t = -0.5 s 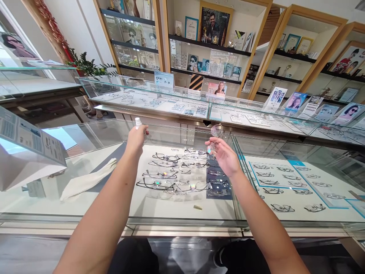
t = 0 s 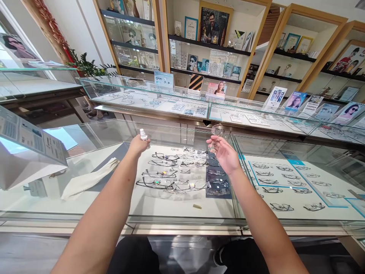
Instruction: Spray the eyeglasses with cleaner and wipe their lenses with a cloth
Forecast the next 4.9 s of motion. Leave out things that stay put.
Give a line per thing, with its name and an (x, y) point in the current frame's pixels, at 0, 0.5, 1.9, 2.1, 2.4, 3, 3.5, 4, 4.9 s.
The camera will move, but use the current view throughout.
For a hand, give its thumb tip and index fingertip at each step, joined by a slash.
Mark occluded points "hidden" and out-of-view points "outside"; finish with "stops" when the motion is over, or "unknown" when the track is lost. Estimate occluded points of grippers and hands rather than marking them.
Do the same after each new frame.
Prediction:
thin metal-rimmed eyeglasses: (216, 139) (218, 137) (217, 140) (217, 141) (216, 140) (217, 140) (213, 142) (210, 146) (210, 146)
cream cleaning cloth: (90, 180) (90, 180) hidden hidden (148, 155) (194, 164) (194, 165) (195, 169) (197, 172)
right hand: (220, 141)/(212, 138) (222, 141)/(215, 137) (221, 143)/(214, 140) (221, 143)/(214, 140) (221, 143)/(213, 140) (222, 142)/(214, 142) (219, 145)/(211, 148) (216, 149)/(207, 153) (216, 149)/(208, 154)

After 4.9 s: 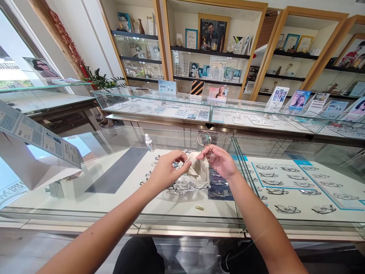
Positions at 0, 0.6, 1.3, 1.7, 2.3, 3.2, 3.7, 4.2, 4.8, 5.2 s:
thin metal-rimmed eyeglasses: (206, 146) (203, 147) (198, 156) (200, 155) (197, 157) (198, 155) (199, 155) (199, 153) (200, 153) (209, 151)
cream cleaning cloth: (194, 170) (186, 176) (184, 187) (187, 185) (182, 186) (184, 183) (185, 177) (187, 174) (188, 173) (196, 175)
left hand: (191, 162)/(188, 165) (189, 160)/(182, 166) (189, 172)/(184, 175) (188, 174)/(178, 173) (191, 176)/(178, 177) (189, 171)/(178, 172) (185, 158)/(179, 162) (186, 150)/(181, 157) (186, 149)/(182, 156) (197, 168)/(200, 168)
right hand: (212, 149)/(205, 154) (210, 153)/(202, 158) (207, 166)/(199, 174) (210, 160)/(203, 169) (205, 166)/(199, 175) (206, 162)/(199, 169) (206, 160)/(199, 167) (205, 160)/(198, 168) (207, 159)/(199, 167) (213, 151)/(207, 158)

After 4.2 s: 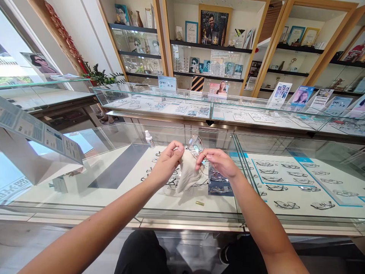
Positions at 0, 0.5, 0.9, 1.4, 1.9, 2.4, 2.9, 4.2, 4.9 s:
thin metal-rimmed eyeglasses: (199, 149) (199, 150) (209, 147) (213, 142) (217, 139) (209, 141) (199, 146) (197, 149) (194, 158)
cream cleaning cloth: (187, 170) (188, 169) (196, 171) (191, 161) (190, 146) (191, 138) (190, 139) (185, 141) (188, 151)
left hand: (185, 147)/(181, 153) (185, 145)/(181, 152) (197, 164)/(200, 164) (191, 159)/(193, 159) (183, 139)/(186, 137) (189, 142)/(191, 132) (183, 135)/(189, 136) (186, 141)/(185, 140) (193, 144)/(184, 147)
right hand: (205, 156)/(198, 164) (207, 155)/(199, 163) (213, 147)/(206, 154) (217, 142)/(209, 148) (220, 137)/(212, 140) (210, 144)/(203, 149) (202, 149)/(196, 155) (198, 152)/(188, 154) (193, 157)/(183, 162)

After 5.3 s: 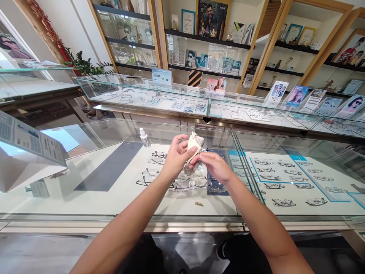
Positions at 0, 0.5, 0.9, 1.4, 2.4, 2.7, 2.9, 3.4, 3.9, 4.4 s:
thin metal-rimmed eyeglasses: (195, 158) (195, 155) (199, 154) (202, 149) (197, 153) (200, 149) (199, 151) (199, 149) (197, 155) (205, 149)
left hand: (198, 147)/(190, 140) (199, 149)/(197, 150) (202, 148)/(199, 145) (206, 149)/(200, 142) (197, 140)/(197, 149) (201, 149)/(201, 144) (202, 147)/(200, 147) (197, 145)/(200, 146) (196, 138)/(196, 150) (198, 138)/(201, 139)
right hand: (199, 157)/(190, 164) (198, 156)/(190, 165) (200, 153)/(193, 162) (202, 150)/(200, 154) (199, 154)/(197, 159) (204, 150)/(201, 155) (201, 152)/(198, 156) (203, 151)/(200, 155) (197, 156)/(195, 160) (207, 147)/(205, 151)

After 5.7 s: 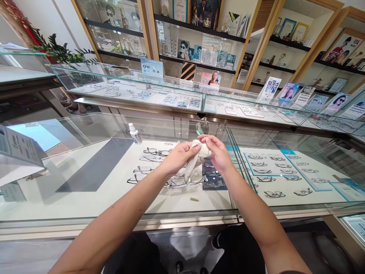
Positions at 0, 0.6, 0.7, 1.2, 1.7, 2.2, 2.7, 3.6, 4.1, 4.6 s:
thin metal-rimmed eyeglasses: (202, 135) (204, 135) (203, 135) (203, 136) (205, 136) (204, 136) (203, 137) (203, 125) (207, 95) (205, 96)
cream cleaning cloth: (197, 155) (197, 155) (197, 155) (201, 152) (202, 152) (200, 153) (197, 156) (196, 141) (196, 116) (205, 118)
left hand: (204, 147)/(202, 154) (201, 145)/(201, 155) (202, 146)/(199, 156) (208, 158)/(206, 153) (211, 154)/(208, 148) (210, 152)/(205, 145) (201, 142)/(198, 148) (203, 124)/(196, 135) (214, 109)/(204, 114) (213, 110)/(212, 115)
right hand: (206, 139)/(203, 142) (206, 139)/(204, 142) (206, 139)/(204, 142) (205, 140)/(204, 143) (207, 138)/(205, 141) (206, 138)/(202, 142) (204, 141)/(201, 144) (205, 125)/(202, 125) (208, 96)/(208, 102) (214, 97)/(212, 101)

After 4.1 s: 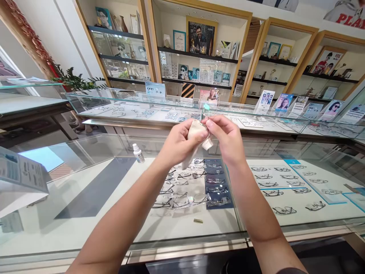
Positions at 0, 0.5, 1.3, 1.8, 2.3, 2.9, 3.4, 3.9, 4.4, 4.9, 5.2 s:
thin metal-rimmed eyeglasses: (205, 119) (204, 119) (202, 120) (203, 119) (206, 121) (221, 114) (218, 118) (215, 122) (196, 124) (200, 122) (197, 115)
cream cleaning cloth: (197, 139) (204, 139) (201, 142) (199, 142) (204, 141) (193, 137) (136, 136) (112, 167) stops
left hand: (212, 132)/(204, 135) (211, 132)/(212, 135) (208, 132)/(209, 136) (209, 131)/(206, 130) (210, 131)/(209, 137) (191, 117)/(189, 128) (135, 120)/(132, 127) (119, 121)/(117, 116) (205, 140)/(194, 107) (204, 139)/(191, 115) (193, 123)/(173, 108)
right hand: (206, 120)/(206, 125) (212, 119)/(210, 123) (210, 119)/(209, 124) (206, 121)/(204, 126) (216, 119)/(215, 122) (223, 115)/(223, 116) (222, 119)/(222, 124) (220, 121)/(221, 127) (214, 131)/(215, 139) (217, 125)/(214, 132) (223, 119)/(225, 112)

